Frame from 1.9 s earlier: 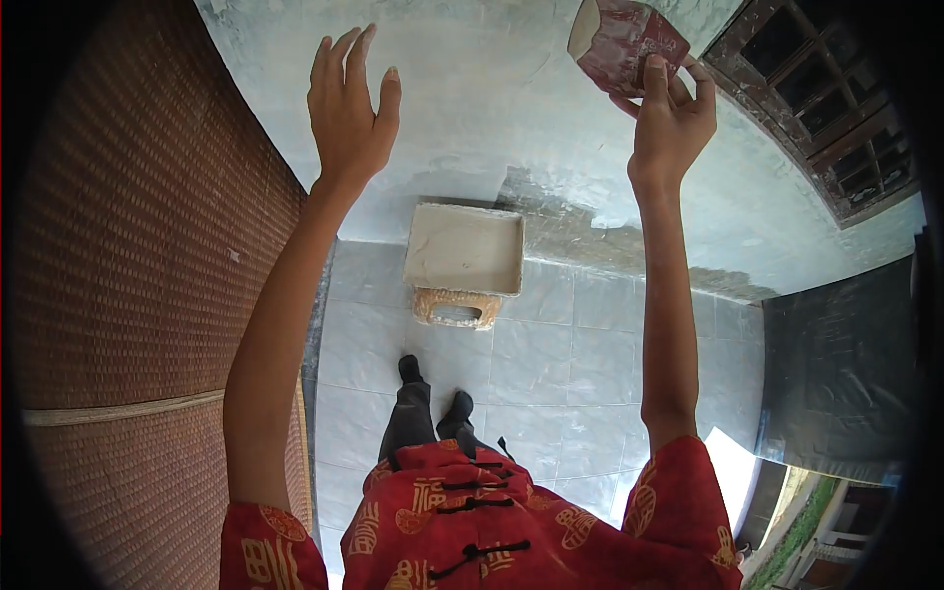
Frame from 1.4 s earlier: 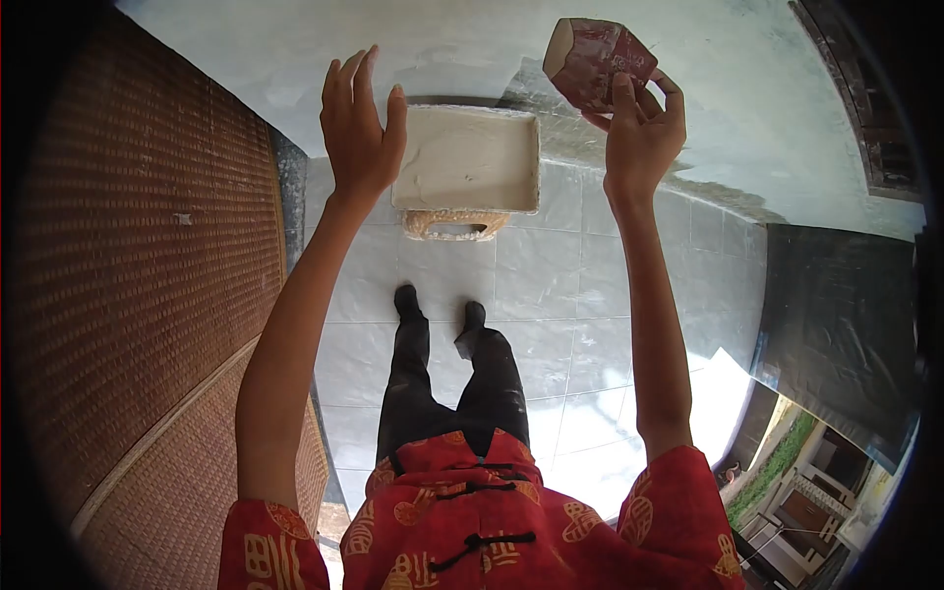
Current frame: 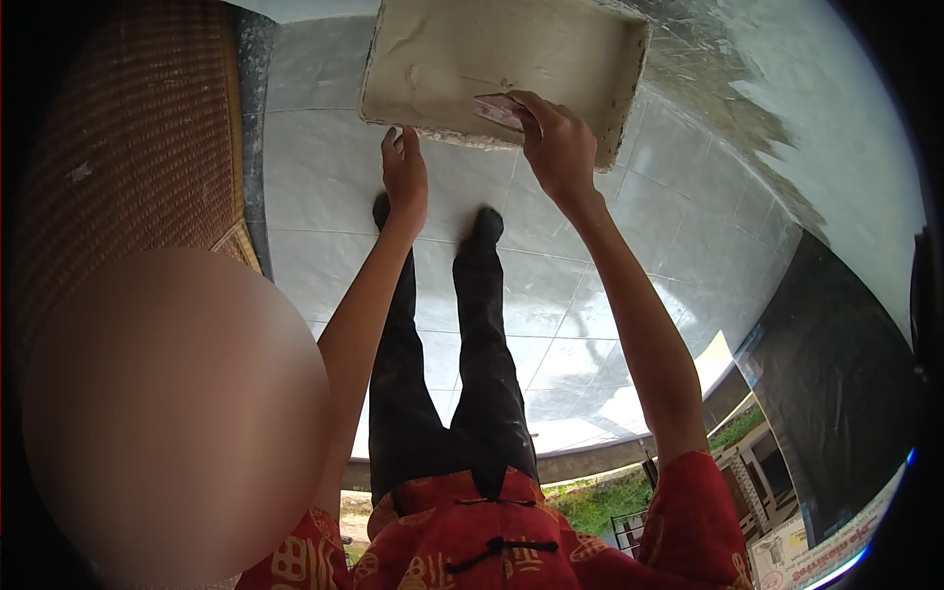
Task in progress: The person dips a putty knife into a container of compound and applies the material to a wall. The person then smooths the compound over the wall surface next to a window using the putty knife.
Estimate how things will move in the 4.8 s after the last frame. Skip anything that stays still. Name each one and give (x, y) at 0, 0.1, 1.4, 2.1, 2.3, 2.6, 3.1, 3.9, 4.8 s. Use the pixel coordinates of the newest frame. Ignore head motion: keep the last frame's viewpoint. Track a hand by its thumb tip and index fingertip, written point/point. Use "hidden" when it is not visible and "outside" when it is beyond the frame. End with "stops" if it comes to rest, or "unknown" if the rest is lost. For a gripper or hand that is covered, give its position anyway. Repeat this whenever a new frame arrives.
red plastic putty knife: (504, 111) (497, 111) (532, 93) hidden hidden hidden hidden hidden hidden
left hand: (407, 123)/(394, 129) (406, 124)/(402, 127) (380, 115)/(356, 132) unknown
right hand: (520, 112)/(514, 96) (515, 112)/(506, 99) (556, 83)/(553, 61) unknown

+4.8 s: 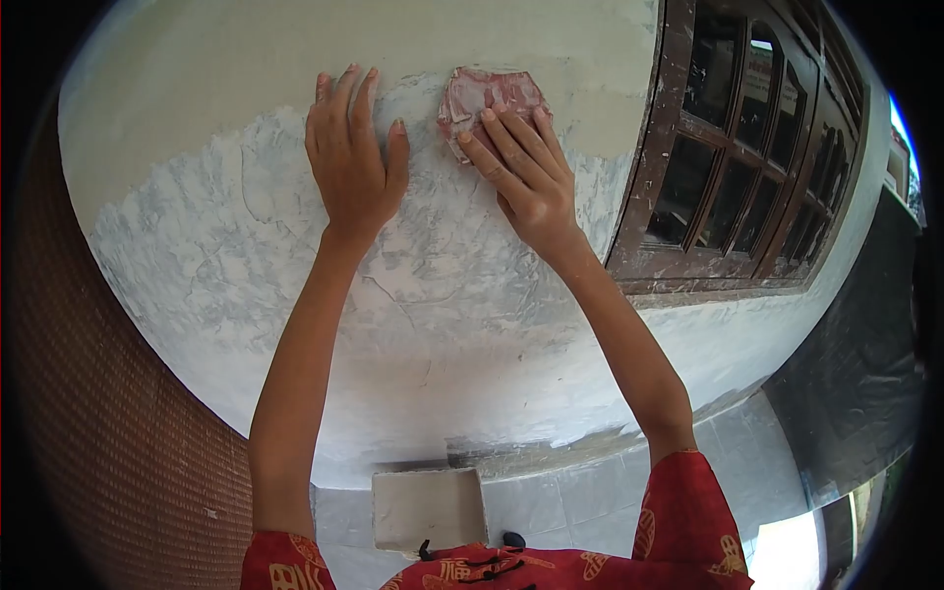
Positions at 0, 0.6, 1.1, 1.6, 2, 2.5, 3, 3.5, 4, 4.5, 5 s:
red plastic putty knife: (493, 114) (490, 152) (604, 125) (562, 86) (552, 81) (524, 81) (587, 87) (632, 102) (558, 93) (520, 82) (535, 80)
right hand: (479, 166)/(457, 140) (488, 204)/(462, 179) (623, 136)/(647, 100) (585, 85)/(608, 52) (581, 77)/(605, 47) (553, 79)/(576, 47) (612, 87)/(636, 64) (656, 101)/(677, 82) (586, 92)/(606, 66) (547, 82)/(573, 53) (563, 81)/(584, 56)

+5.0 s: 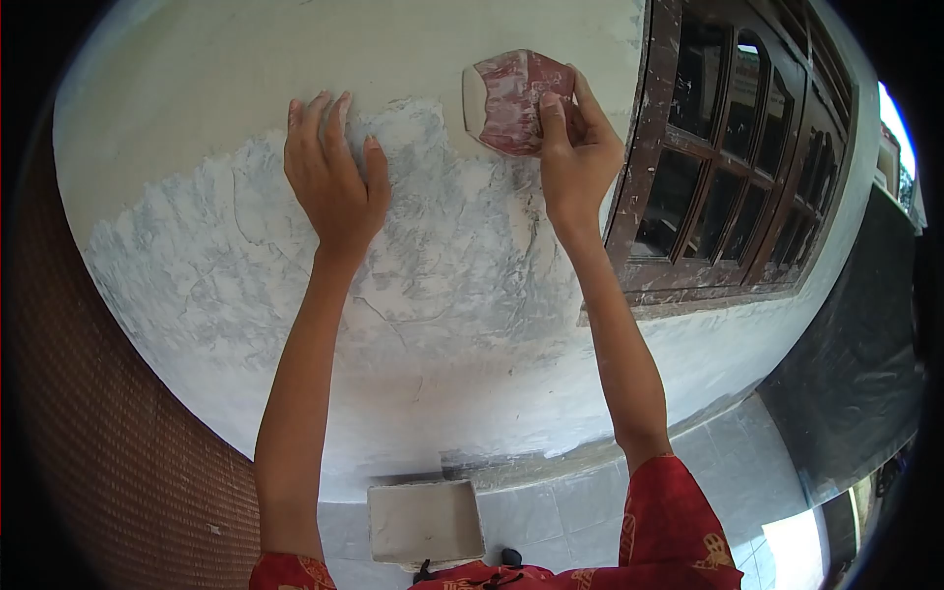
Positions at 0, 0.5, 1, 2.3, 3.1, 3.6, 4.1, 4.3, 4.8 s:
red plastic putty knife: (519, 102) (585, 111) (627, 133) (620, 123) (619, 144) (645, 154) (657, 147) (524, 116) (513, 105)
right hand: (547, 102)/(568, 76) (609, 108)/(632, 89) (648, 132)/(670, 116) (643, 124)/(660, 109) (627, 146)/(646, 127) (668, 159)/(684, 145) (671, 150)/(685, 137) (554, 117)/(572, 90) (542, 102)/(563, 75)

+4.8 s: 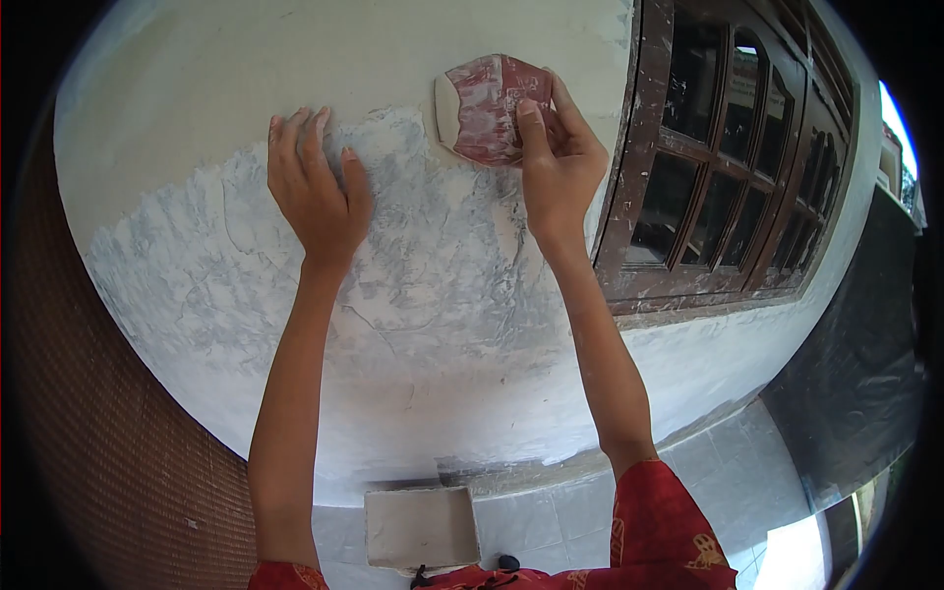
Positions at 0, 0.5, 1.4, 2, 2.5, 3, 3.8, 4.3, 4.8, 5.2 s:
red plastic putty knife: (494, 111) (484, 126) (635, 153) (602, 147) (524, 139) (505, 144) (644, 159) (638, 148) (567, 114) (536, 118)
right hand: (522, 106)/(546, 77) (510, 124)/(536, 94) (652, 154)/(669, 138) (628, 149)/(650, 127) (551, 138)/(570, 111) (533, 141)/(555, 111) (662, 161)/(679, 145) (650, 147)/(667, 131) (593, 109)/(612, 89) (561, 112)/(582, 88)

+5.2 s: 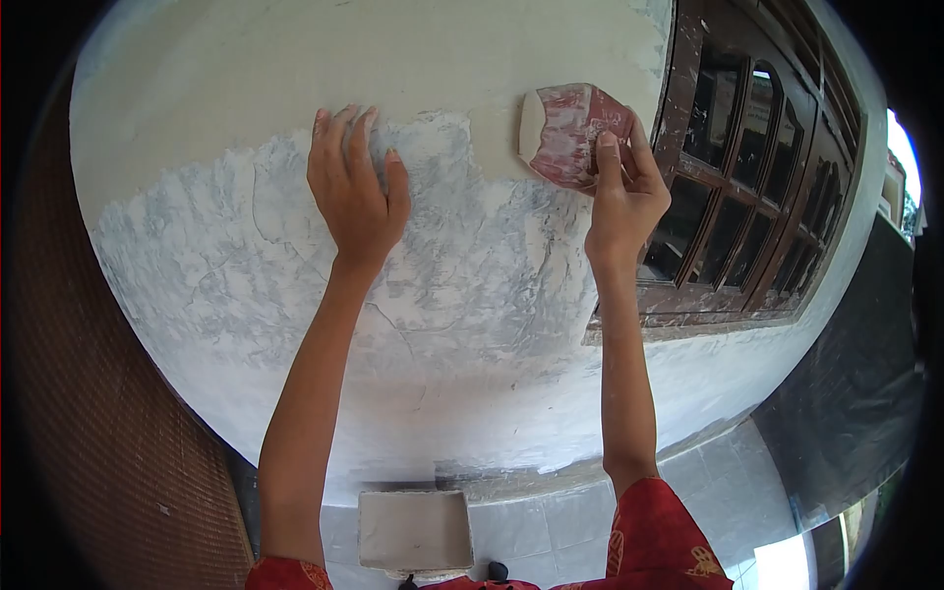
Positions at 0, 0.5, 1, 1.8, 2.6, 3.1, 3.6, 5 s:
red plastic putty knife: (577, 137) (534, 163) (591, 182) (555, 162) (572, 165) (546, 176) (584, 178) (679, 189)
right hand: (602, 135)/(621, 113) (559, 165)/(578, 140) (610, 182)/(630, 157) (582, 161)/(600, 138) (603, 168)/(625, 144) (576, 175)/(598, 149) (607, 180)/(626, 160) (698, 195)/(712, 183)

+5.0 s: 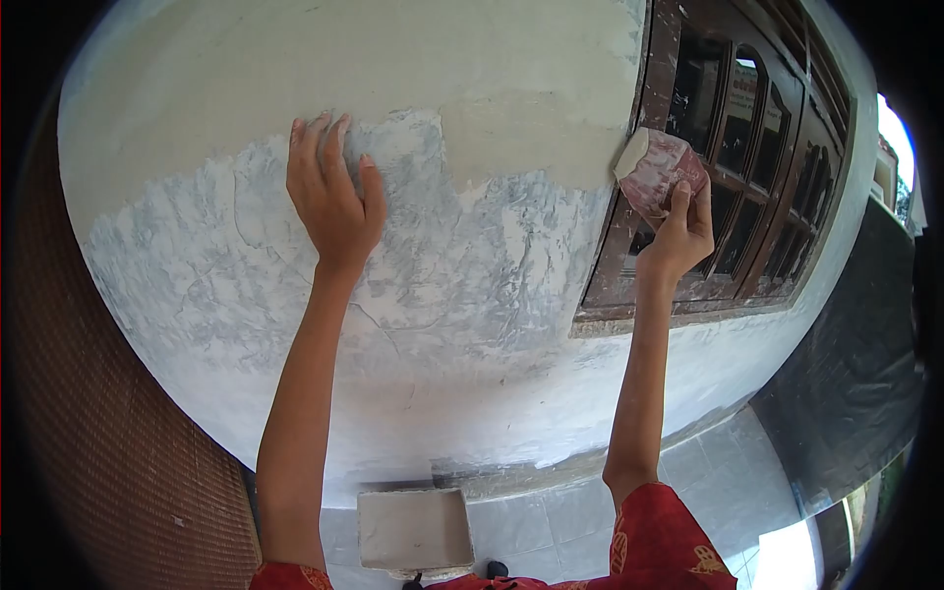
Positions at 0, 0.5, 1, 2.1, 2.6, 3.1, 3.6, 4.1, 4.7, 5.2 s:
red plastic putty knife: (661, 176) (668, 174) (661, 160) (594, 143) (581, 143) (608, 138) (595, 137) (550, 128) (597, 134) (583, 155)
right hand: (680, 181)/(695, 169) (683, 177)/(697, 163) (680, 166)/(693, 151) (621, 144)/(635, 129) (593, 144)/(607, 129) (624, 138)/(638, 124) (624, 140)/(637, 128) (576, 126)/(588, 117) (623, 137)/(634, 131) (605, 158)/(617, 145)

